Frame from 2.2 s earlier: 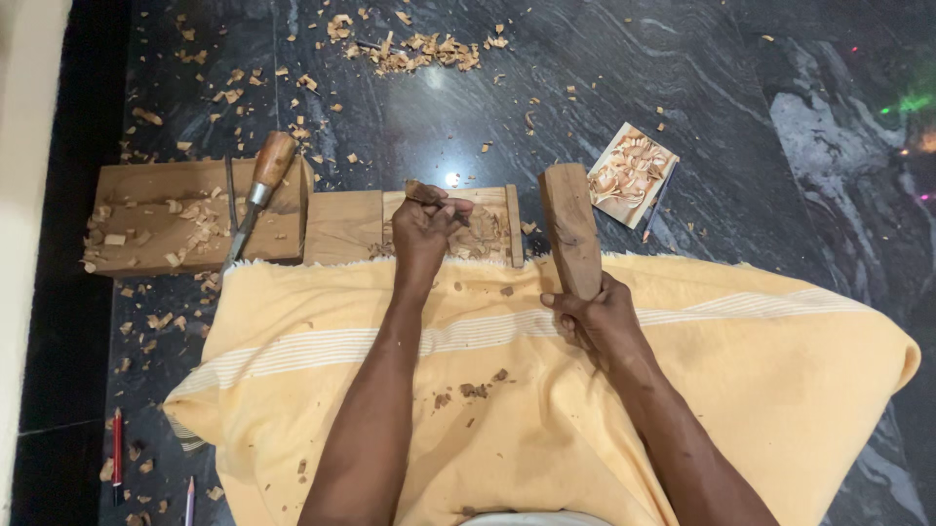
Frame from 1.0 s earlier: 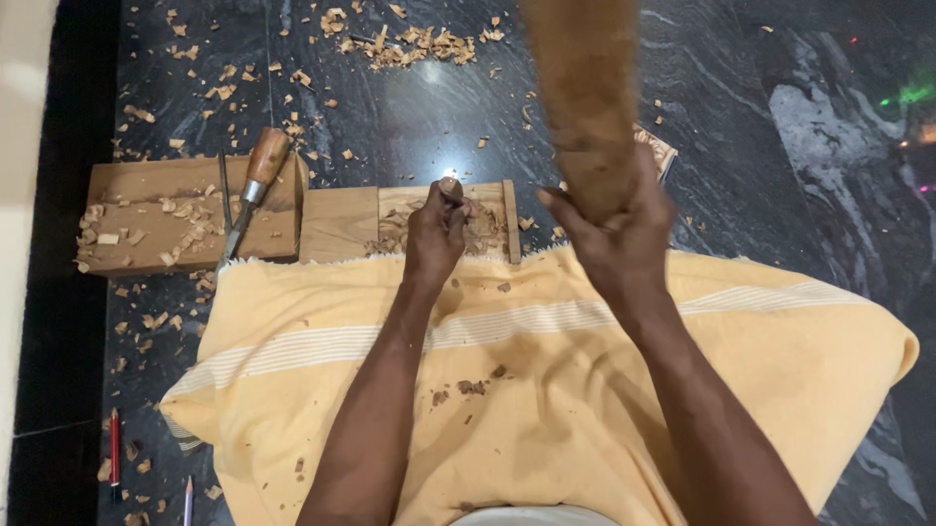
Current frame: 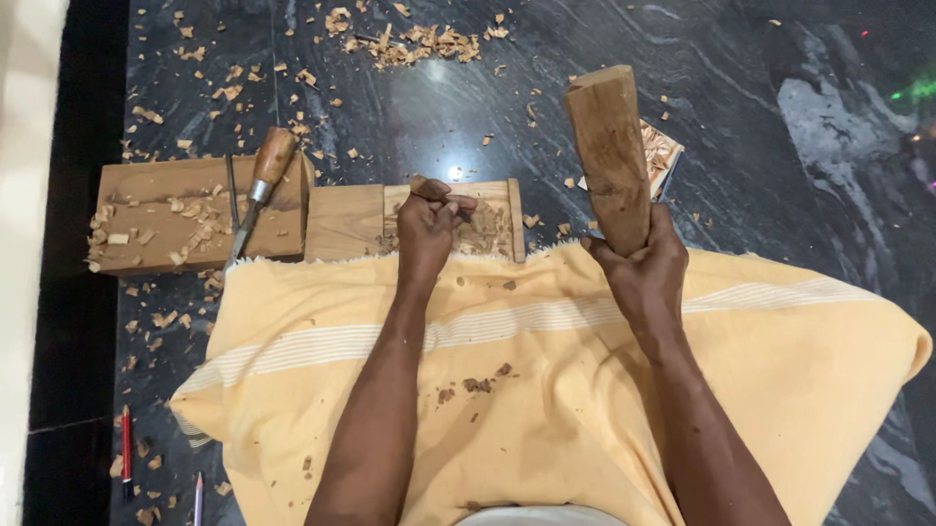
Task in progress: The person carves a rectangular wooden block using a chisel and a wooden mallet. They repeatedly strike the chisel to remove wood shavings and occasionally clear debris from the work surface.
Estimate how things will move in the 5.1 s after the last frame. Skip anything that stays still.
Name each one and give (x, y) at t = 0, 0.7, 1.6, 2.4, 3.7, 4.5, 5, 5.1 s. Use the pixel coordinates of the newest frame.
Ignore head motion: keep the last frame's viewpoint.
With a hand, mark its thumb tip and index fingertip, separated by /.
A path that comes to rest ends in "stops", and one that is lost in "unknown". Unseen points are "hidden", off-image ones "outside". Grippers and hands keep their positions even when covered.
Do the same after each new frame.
wooden block mallet: (614, 168) (608, 173) (496, 176) (608, 186) (614, 156) (575, 192) (620, 190) (619, 190)
left hand: (451, 203)/(449, 188) (455, 202)/(454, 189) (462, 217)/(465, 182) (464, 201)/(460, 195) (467, 207)/(471, 192) (455, 207)/(453, 196) stops
right hand: (585, 239)/(622, 213) (581, 243)/(617, 214) (557, 206)/(558, 180) (591, 257)/(629, 230) (581, 233)/(625, 212) (577, 259)/(615, 213) (600, 263)/(640, 236) (598, 264)/(639, 237)

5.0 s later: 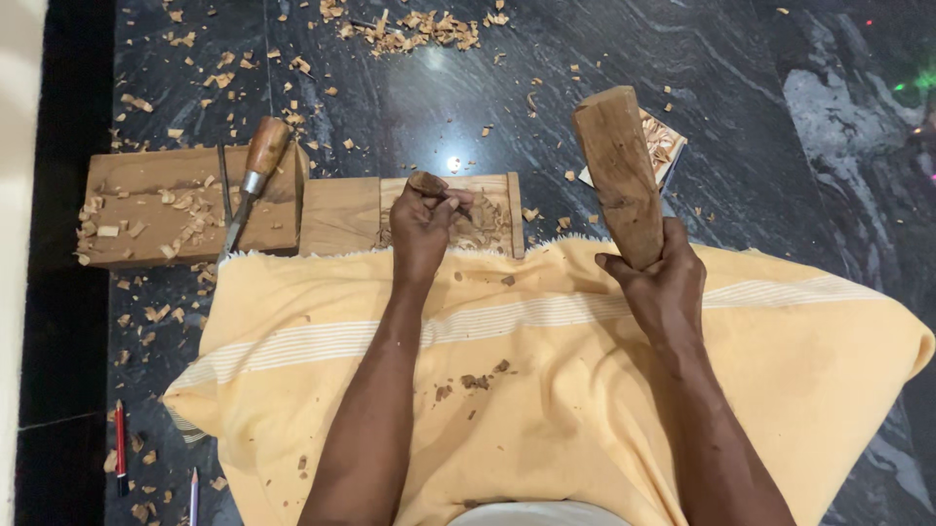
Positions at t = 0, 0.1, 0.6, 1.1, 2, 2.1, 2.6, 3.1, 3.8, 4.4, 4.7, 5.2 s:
wooden block mallet: (622, 183) (621, 183) (614, 183) (494, 178) (603, 191) (602, 192) (600, 194) (596, 188) (487, 192) (581, 220) (547, 237) (544, 232)
small dark-handled chisel: (439, 190) (440, 190) (443, 193) (454, 202) (437, 189) (438, 190) (437, 190) (445, 195) (453, 212) (411, 171) (390, 138) (430, 164)
left hand: (454, 197)/(447, 188) (454, 199)/(449, 191) (457, 203)/(456, 192) (460, 209)/(462, 188) (453, 198)/(449, 190) (454, 197)/(452, 188) (455, 198)/(451, 189) (456, 205)/(457, 191) (461, 213)/(461, 198) (430, 173)/(419, 163) (407, 138)/(394, 123) (443, 162)/(437, 163)
right hand: (600, 258)/(642, 230) (599, 259)/(641, 231) (594, 256)/(635, 228) (560, 211)/(560, 185) (591, 264)/(632, 231) (590, 265)/(632, 231) (588, 266)/(629, 235) (586, 260)/(631, 233) (560, 214)/(557, 196) (557, 268)/(566, 263) (533, 279)/(539, 278) (530, 270)/(536, 275)

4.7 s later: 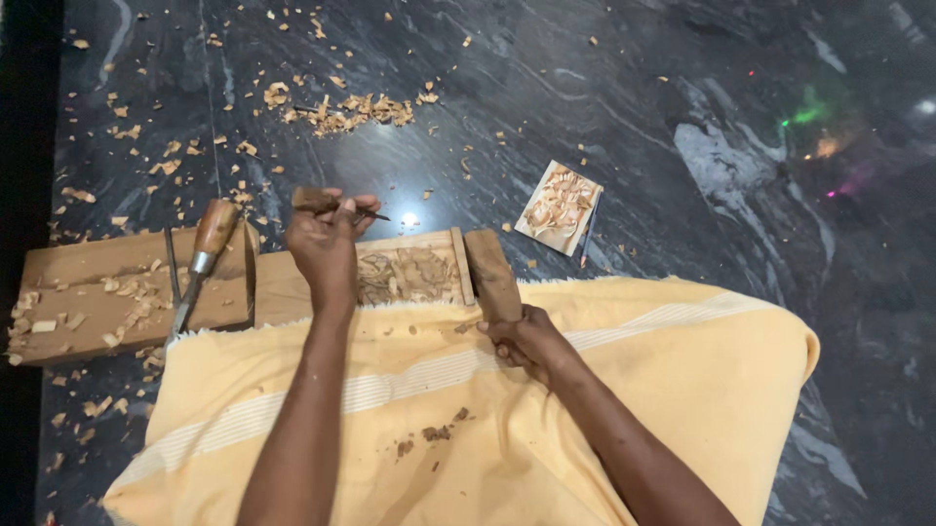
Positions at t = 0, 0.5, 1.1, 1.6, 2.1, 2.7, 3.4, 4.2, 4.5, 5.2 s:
wooden block mallet: (494, 283) (491, 280) (494, 278) (490, 277) (518, 260) (445, 259) (522, 244) (471, 237) (450, 265) (531, 255)
small dark-handled chisel: (335, 205) (376, 225) (377, 234) (397, 254) (399, 256) (417, 272) (395, 262) (416, 262) (425, 281) (381, 253)
left hand: (351, 204)/(338, 191) (388, 222)/(382, 224) (389, 234)/(385, 233) (408, 255)/(402, 253) (409, 256)/(405, 247) (423, 271)/(421, 267) (405, 259)/(399, 251) (417, 270)/(421, 260) (423, 272)/(424, 271) (391, 248)/(386, 240)
right hand: (484, 325)/(492, 323) (481, 317)/(488, 321) (484, 306)/(491, 311) (480, 308)/(487, 314) (499, 302)/(513, 297) (491, 295)/(493, 259) (513, 304)/(549, 281) (486, 291)/(519, 250) (483, 300)/(496, 265) (523, 317)/(555, 294)

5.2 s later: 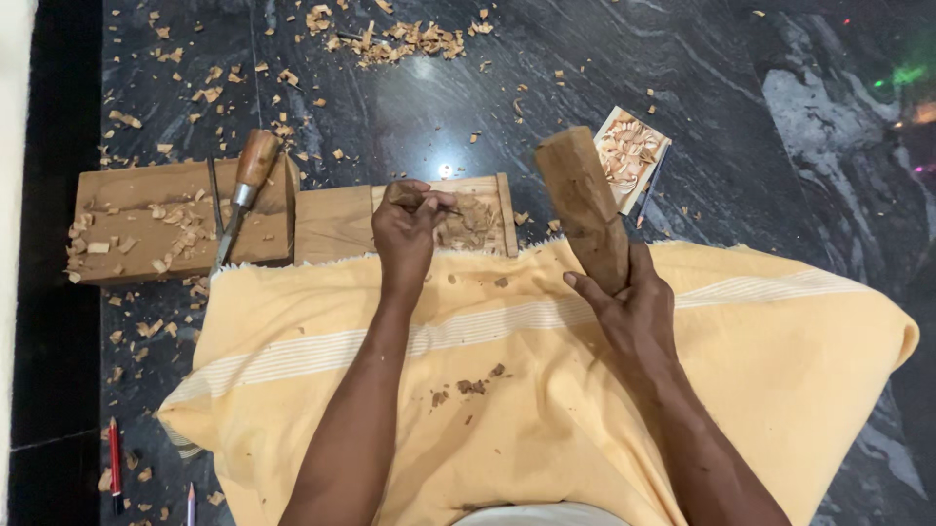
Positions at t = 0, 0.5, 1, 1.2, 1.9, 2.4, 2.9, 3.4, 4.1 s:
wooden block mallet: (585, 212) (584, 213) (581, 214) (581, 214) (514, 242) (561, 202) (529, 174) (547, 173) (678, 168)
small dark-handled chisel: (423, 202) (445, 206) (448, 205) (448, 205) (433, 197) (421, 189) (378, 183) (382, 182) (574, 169)
left hand: (434, 197)/(429, 188) (456, 212)/(460, 201) (460, 213)/(465, 201) (461, 212)/(466, 200) (479, 234)/(487, 225) (421, 200)/(424, 162) (392, 181)/(382, 157) (398, 182)/(392, 156) (583, 189)/(592, 154)
right hand: (571, 278)/(608, 255) (565, 279)/(600, 254) (566, 278)/(600, 254) (565, 279)/(598, 252) (543, 279)/(576, 247) (551, 263)/(579, 244) (506, 229)/(526, 207) (526, 221)/(535, 206) (640, 205)/(646, 210)

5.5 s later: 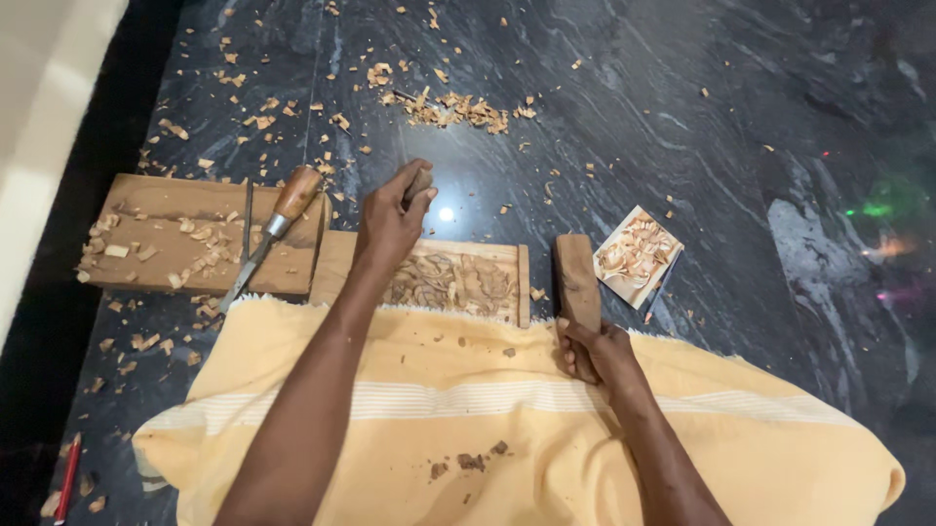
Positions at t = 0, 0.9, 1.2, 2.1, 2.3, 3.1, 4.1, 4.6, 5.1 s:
wooden block mallet: (578, 297) (575, 292) (573, 291) (573, 293) (572, 293) (570, 295) (733, 298) (717, 293) (714, 289)
small dark-handled chisel: (417, 187) (385, 206) (385, 209) (400, 212) stops
large chisel with orange wooden handle: (276, 226) (276, 226) (276, 226) (275, 231) (315, 170) (452, 240) (575, 272) (564, 263) (556, 254)
left hand: (432, 193)/(428, 164) (430, 199)/(432, 182) (421, 201)/(428, 179) (309, 193)/(296, 163) (341, 157)/(312, 93) (399, 166)/(414, 151) (661, 279)/(651, 256) (651, 258)/(625, 247) (644, 250)/(617, 235)
right hand: (564, 322)/(569, 334) (561, 321)/(565, 325) (560, 319)/(565, 322) (560, 322)/(564, 325) (559, 322)/(564, 325) (557, 325)/(564, 323) (701, 320)/(701, 329) (683, 317)/(686, 322) (673, 319)/(683, 322)

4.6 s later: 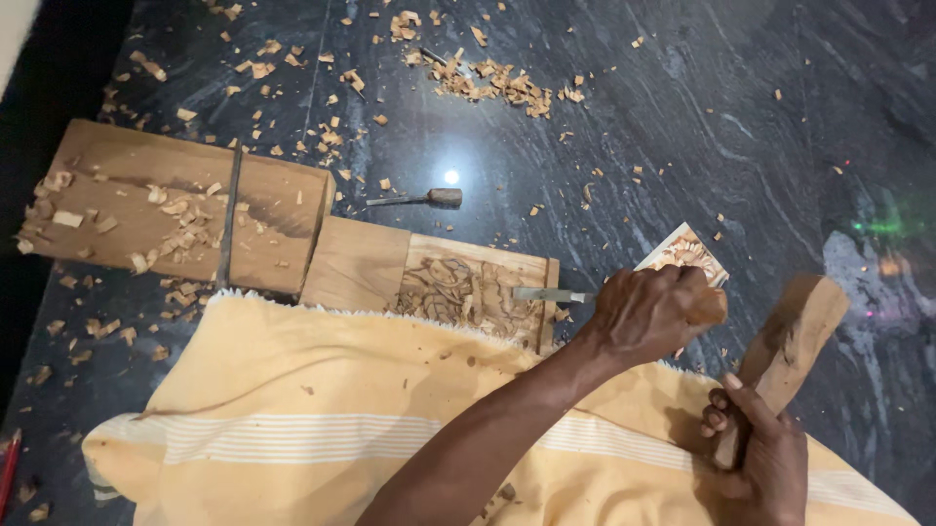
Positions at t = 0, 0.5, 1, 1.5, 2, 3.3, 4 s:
wooden block mallet: (780, 362) (780, 359) (783, 356) (821, 352) (819, 353) (789, 319) (813, 298)
left hand: (718, 313)/(687, 292) (712, 302)/(681, 277) (699, 305)/(680, 279) (698, 305)/(699, 281) (679, 295)/(679, 278) (677, 286)/(685, 262) (695, 288)/(696, 264)
right hand: (734, 381)/(734, 384) (725, 382)/(732, 386) (722, 383)/(733, 388) (725, 376)/(750, 385) (724, 373)/(748, 382) (692, 352)/(731, 348) (713, 331)/(771, 326)

